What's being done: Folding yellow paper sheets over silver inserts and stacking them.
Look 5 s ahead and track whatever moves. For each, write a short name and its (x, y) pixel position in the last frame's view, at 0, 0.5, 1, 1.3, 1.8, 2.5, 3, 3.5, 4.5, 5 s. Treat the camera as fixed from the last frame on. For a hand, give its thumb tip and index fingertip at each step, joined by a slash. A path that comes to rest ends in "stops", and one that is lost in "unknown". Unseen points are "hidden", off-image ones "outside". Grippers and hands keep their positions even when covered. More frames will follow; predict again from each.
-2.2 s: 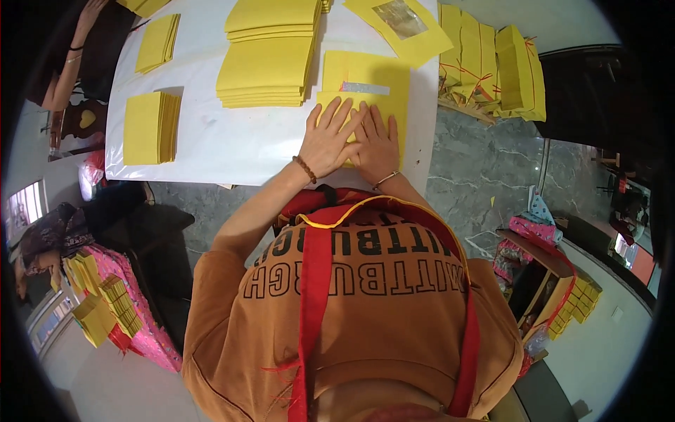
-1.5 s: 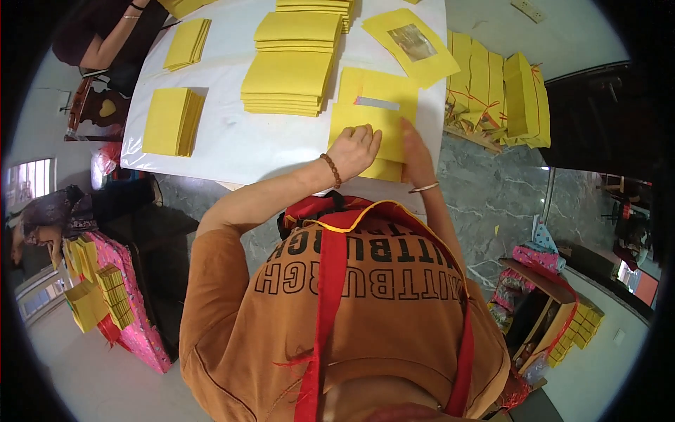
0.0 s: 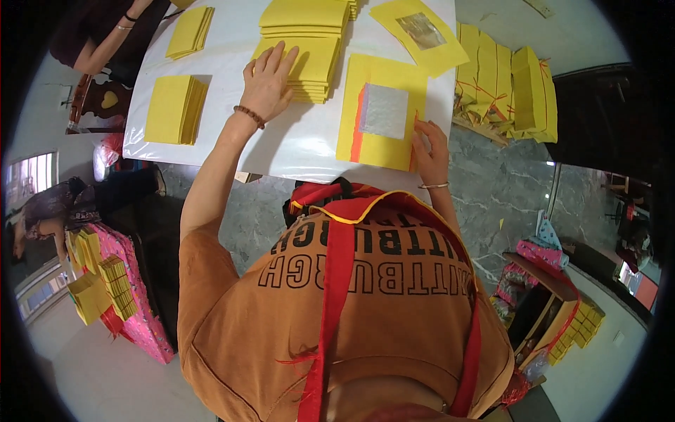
yellow paper sheet with silver insert: (382, 112) (381, 109) (382, 104) (382, 105) (382, 105) (381, 130) (381, 116) stops
left hand: (283, 83)/(295, 49) (350, 154)/(355, 141) (346, 126)/(347, 126) (344, 130)/(344, 133) (344, 130)/(345, 132) (334, 152)/(353, 140) (349, 106)/(336, 118) (347, 107)/(341, 116) (383, 135)/(389, 108) (379, 141)/(380, 105)
right hand: (415, 136)/(418, 124) (406, 138)/(405, 131) (432, 129)/(410, 126) (435, 127)/(413, 123) (410, 138)/(409, 126) (407, 166)/(405, 154) (407, 126)/(412, 116) (404, 125)/(413, 111) (364, 141)/(372, 111) (366, 136)/(369, 108)

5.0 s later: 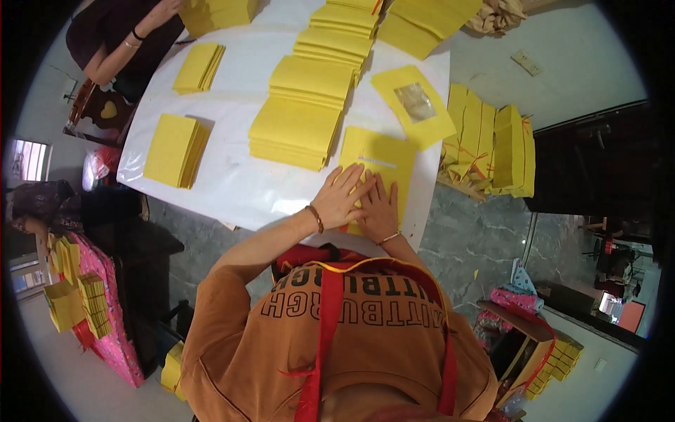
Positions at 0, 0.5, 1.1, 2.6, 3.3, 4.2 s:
yellow paper sheet with silver insert: (369, 192) (368, 192) (309, 123) (301, 124) (298, 124) (300, 117)
left hand: (365, 213)/(370, 180) (366, 219)/(373, 193) (296, 129)/(314, 109) (296, 155)/(300, 120) (290, 153)/(299, 124) (282, 144)/(287, 120)
right hand: (354, 207)/(360, 181) (374, 207)/(382, 184) (436, 205)/(432, 193) (407, 203)/(406, 194) (368, 193)/(367, 182) (277, 191)/(308, 155)

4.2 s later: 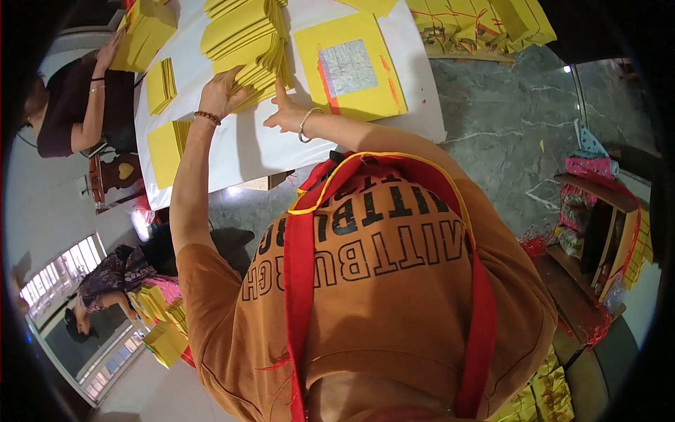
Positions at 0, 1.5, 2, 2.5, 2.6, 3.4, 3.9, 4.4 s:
yellow paper sheet with silver insert: (348, 69) (348, 69) (353, 69) (368, 72) (367, 72) stops
stack of unfolded yellow sheets with silver inserts: (348, 71) (348, 71) (355, 71) (369, 74) stops
left hand: (248, 87)/(241, 66) (296, 110)/(299, 94) (310, 94)/(309, 85) (338, 94)/(326, 81) (338, 94)/(326, 82) (352, 134)/(352, 112) (352, 128)/(351, 118) (341, 111)/(341, 111)
right hand: (264, 127)/(281, 81) (291, 73)/(301, 37) (411, 59)/(407, 47) (418, 74)/(409, 56) (424, 69)/(407, 57) (403, 89)/(398, 85) (404, 83)/(398, 83) (416, 72)/(401, 85)

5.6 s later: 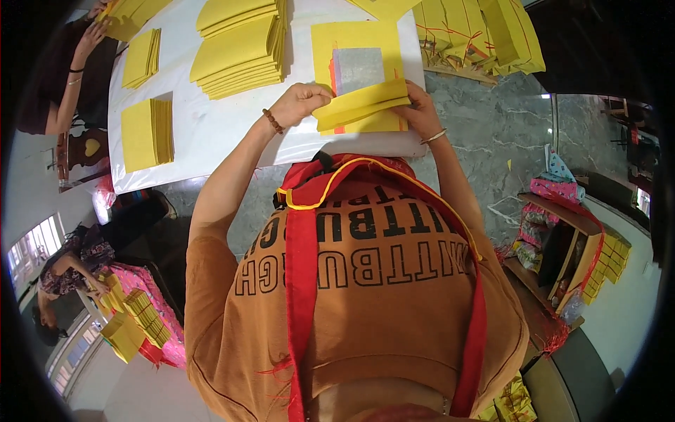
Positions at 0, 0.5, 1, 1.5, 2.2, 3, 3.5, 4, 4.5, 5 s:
yellow paper sheet with silver insert: (359, 79) (358, 71) (357, 99) (355, 80) (355, 78) (351, 79) (353, 79) (352, 78) (353, 77) (243, 124)
left hand: (328, 100)/(333, 104) (313, 103)/(332, 88) (316, 127)/(335, 116) (320, 90)/(317, 99) (320, 85)/(314, 98) (369, 103)/(368, 75) (346, 92)/(348, 71) (358, 100)/(354, 71) (370, 97)/(370, 80) (252, 137)/(259, 112)
right hand: (390, 106)/(390, 90) (395, 100)/(393, 96) (396, 131)/(387, 112) (384, 89)/(388, 73) (382, 81)/(387, 72) (380, 82)/(385, 73) (342, 131)/(346, 98) (370, 108)/(374, 81) (420, 76)/(403, 65) (465, 80)/(440, 68)

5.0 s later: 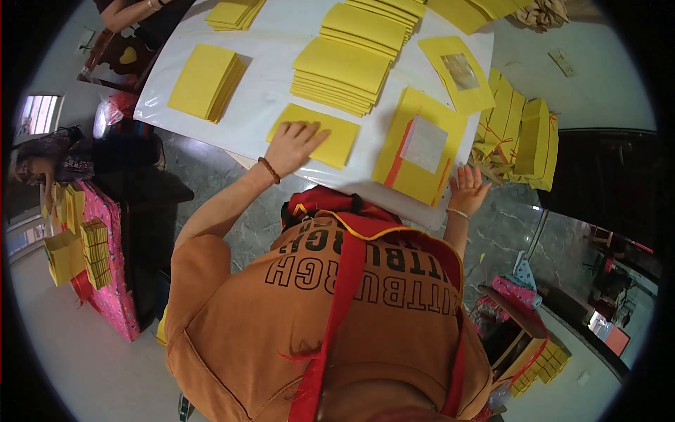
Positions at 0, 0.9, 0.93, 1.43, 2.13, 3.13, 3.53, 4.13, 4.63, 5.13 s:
yellow paper sheet with silver insert: (422, 146) (422, 146) (422, 146) (420, 147) (421, 145) (424, 142) (418, 162) (415, 149) stops
left hand: (308, 148)/(329, 131) (316, 150)/(319, 129) (315, 149)/(319, 129) (383, 182)/(396, 168) (387, 164)/(383, 161) (392, 156)/(401, 142) (373, 171)/(397, 161) (388, 144)/(376, 152) (386, 142)/(379, 148) (425, 164)/(432, 139)
right hand: (491, 186)/(476, 167) (467, 167)/(463, 160) (464, 167)/(462, 160) (430, 173)/(432, 165) (453, 163)/(439, 161) (437, 170)/(436, 163) (440, 196)/(442, 186) (439, 163)/(438, 160) (436, 163)/(441, 155) (437, 163)/(441, 155)

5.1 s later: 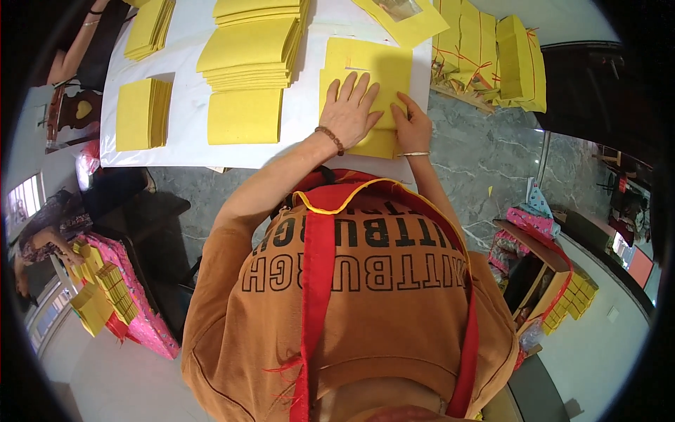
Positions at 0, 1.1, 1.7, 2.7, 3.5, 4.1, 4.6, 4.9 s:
yellow paper sheet with silver insert: (364, 100) (363, 102) (340, 116) (233, 118) (252, 112) (248, 118) stops
left hand: (377, 113)/(376, 83) (364, 129)/(364, 89) (312, 125)/(329, 102) (230, 140)/(237, 118) (226, 123)/(221, 109) (251, 122)/(242, 105) (337, 146)/(343, 127) (337, 130)/(335, 126)
right hand: (393, 107)/(398, 97) (372, 108)/(390, 80) (454, 95)/(448, 84) (289, 146)/(280, 132) (278, 126)/(281, 104) (326, 111)/(323, 92) (384, 121)/(385, 109) (401, 109)/(388, 107)

